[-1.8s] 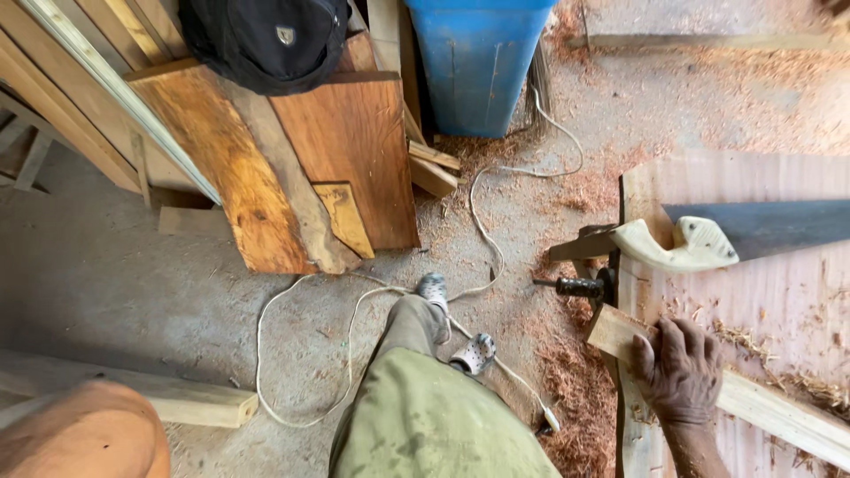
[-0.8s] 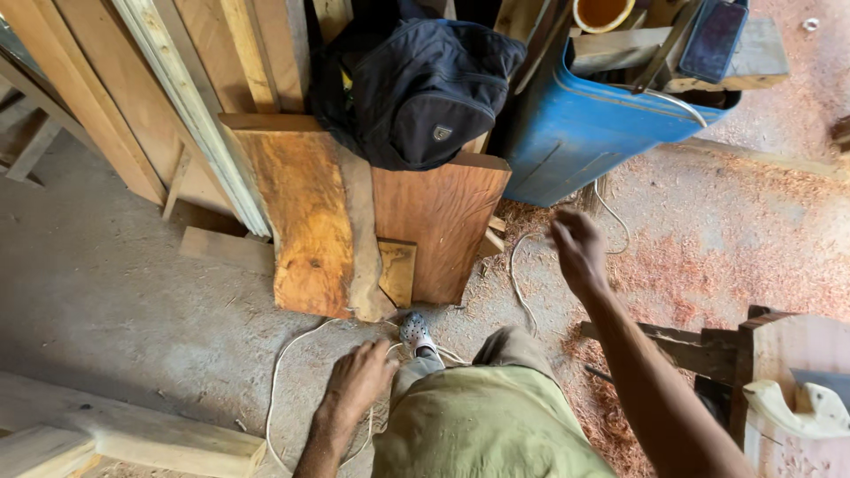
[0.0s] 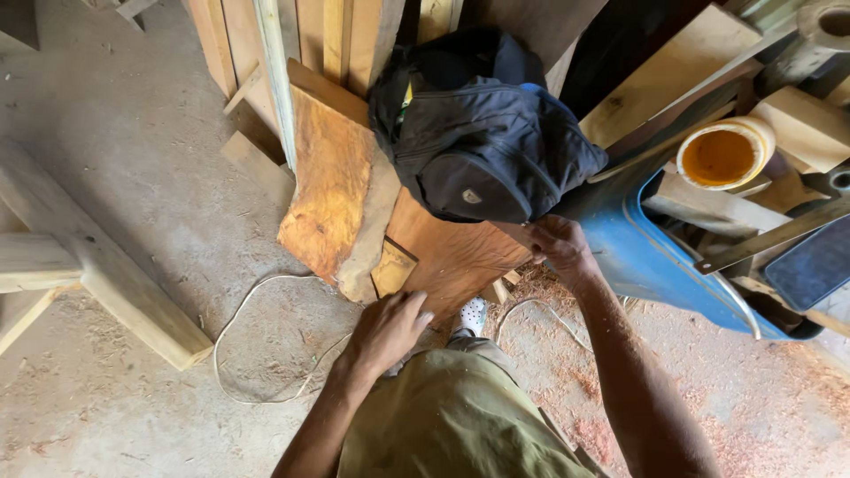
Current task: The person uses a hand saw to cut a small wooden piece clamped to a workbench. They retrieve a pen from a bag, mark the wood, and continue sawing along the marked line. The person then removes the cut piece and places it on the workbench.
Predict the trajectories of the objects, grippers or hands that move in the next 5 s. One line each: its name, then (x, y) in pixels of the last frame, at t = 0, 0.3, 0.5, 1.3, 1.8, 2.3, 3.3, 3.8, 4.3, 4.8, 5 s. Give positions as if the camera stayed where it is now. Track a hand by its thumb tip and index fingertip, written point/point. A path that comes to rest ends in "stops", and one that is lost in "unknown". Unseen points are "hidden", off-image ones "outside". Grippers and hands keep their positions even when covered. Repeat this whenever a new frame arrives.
black backpack: (475, 130) (486, 127) (491, 127) (498, 124) (502, 121) (501, 119) (495, 130) (495, 126) (491, 125) stops
left hand: (428, 313)/(420, 293) (489, 264)/(481, 244) (507, 251)/(500, 232) (532, 206)/(524, 206) (498, 159)/(493, 169) (525, 190)/(510, 190) (463, 212)/(431, 181) (472, 221)/(449, 199) (460, 228)/(439, 207) stops
right hand: (529, 227)/(528, 236) (535, 220)/(529, 220) (543, 223)/(537, 215) (554, 219)/(544, 212) (513, 230)/(513, 223) (510, 231)/(512, 202) (469, 194)/(455, 193) (456, 143)/(444, 142) (449, 145)/(437, 144) (441, 142)/(431, 141) (437, 141)/(426, 140)

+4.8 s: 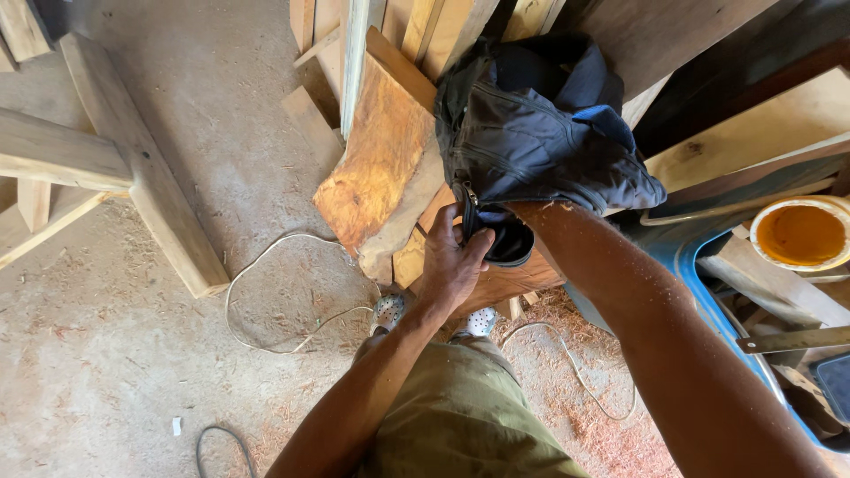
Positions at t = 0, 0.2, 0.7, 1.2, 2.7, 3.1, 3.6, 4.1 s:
left hand: (490, 232)/(475, 209) (490, 234)/(474, 209) (494, 235)/(483, 216) (492, 236)/(479, 215) (501, 236)/(489, 218) (500, 234)/(488, 215) (508, 235)/(497, 217) (516, 238)/(505, 219)
right hand: (488, 141)/(478, 137) (484, 139)/(474, 135) (480, 138)/(471, 134) (478, 137)/(469, 133) (473, 127)/(467, 122) (472, 120)/(466, 115) (477, 130)/(472, 124) (474, 121)/(469, 115)

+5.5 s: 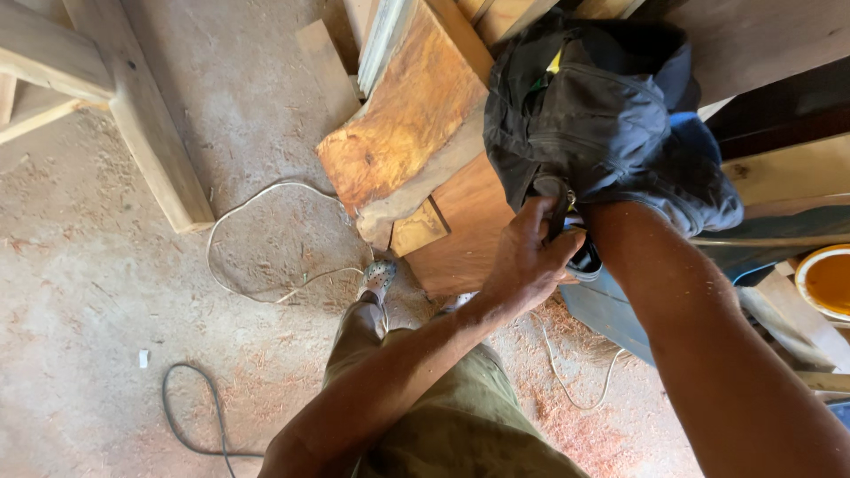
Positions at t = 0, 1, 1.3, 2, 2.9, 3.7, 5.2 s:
black backpack: (604, 130) (605, 133) (599, 128) (602, 132) (597, 137) (600, 138) (589, 145)
left hand: (578, 235)/(568, 214) (571, 227)/(561, 205) (559, 204)/(547, 187) (553, 236)/(541, 205) (526, 247)/(543, 205) (513, 202)/(530, 186) (507, 185)/(523, 163)
right hand: (542, 94)/(541, 86) (554, 131)/(552, 122) (560, 176)/(558, 166) (558, 205)/(562, 195) (524, 198)/(542, 192) (530, 198)/(550, 196) (582, 263)/(580, 267)

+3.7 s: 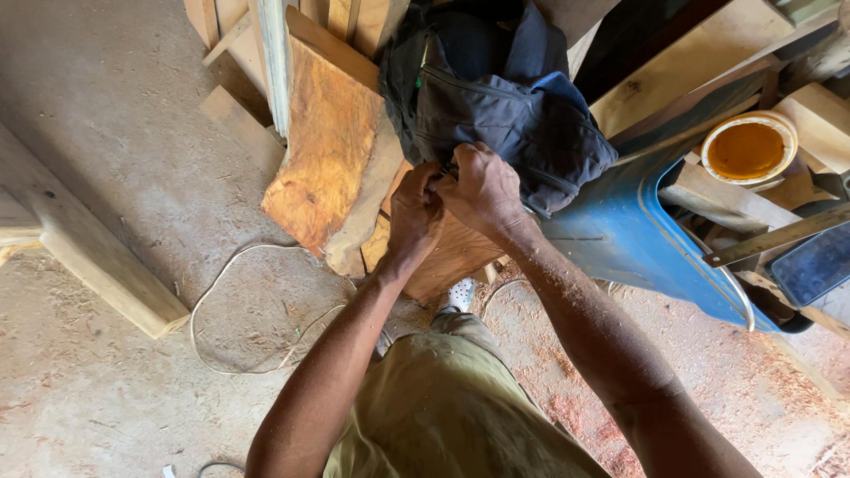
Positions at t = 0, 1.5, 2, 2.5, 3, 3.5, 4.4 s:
black backpack: (494, 104) (488, 113) (477, 130) (477, 130) (477, 130) (477, 130) hidden
black and silver pen: hidden (572, 230) (510, 284) (425, 349) (460, 435) outside outside
left hand: (436, 189)/(445, 169) (422, 176)/(426, 151) (461, 276)/(456, 275) (411, 355)/(420, 357) (451, 447)/(459, 448) outside outside
right hand: (447, 180)/(465, 171) (523, 220)/(521, 224) (530, 257)/(520, 250) (468, 329)/(446, 306) (496, 425)/(505, 387) outside outside

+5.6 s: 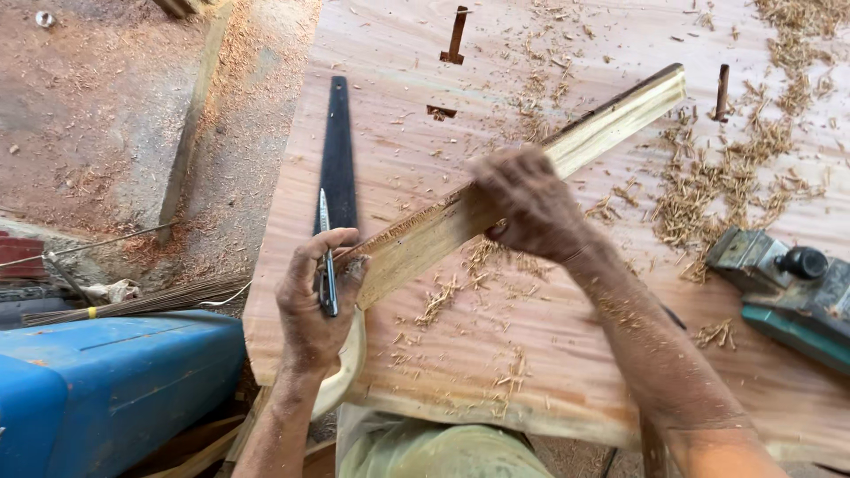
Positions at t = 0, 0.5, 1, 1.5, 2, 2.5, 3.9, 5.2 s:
pale wooden plank with a dark edge: (525, 183) (538, 102) (552, 93) (524, 162) (496, 277) (508, 245) (468, 187) (454, 146)
black and silver pen: (327, 255) (397, 200) (272, 237) (224, 269) (216, 301) (309, 161) (310, 93) (400, 44)
left hand: (366, 265)/(347, 238) (419, 214)/(410, 184) (300, 227)/(286, 217) (244, 270)/(243, 259) (236, 297)/(238, 279) (325, 168)/(328, 145) (329, 109)/(337, 84) (412, 55)/(417, 44)
right hand: (479, 221)/(466, 167) (525, 135)/(506, 97) (511, 107)/(522, 63) (470, 175)/(513, 137) (447, 261)/(498, 243) (487, 198)/(529, 200) (467, 203)/(484, 212) (450, 185)/(463, 193)

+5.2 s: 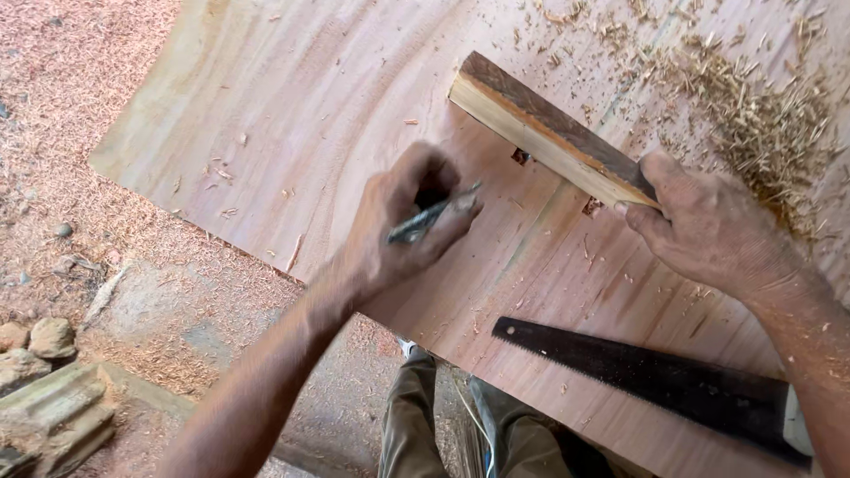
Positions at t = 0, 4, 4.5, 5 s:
pale wooden plank with a dark edge: (637, 197) (675, 220) (674, 218) (641, 206)
right hand: (626, 213)/(658, 203) (649, 239)/(653, 236) (648, 237)/(654, 234) (628, 212)/(647, 198)

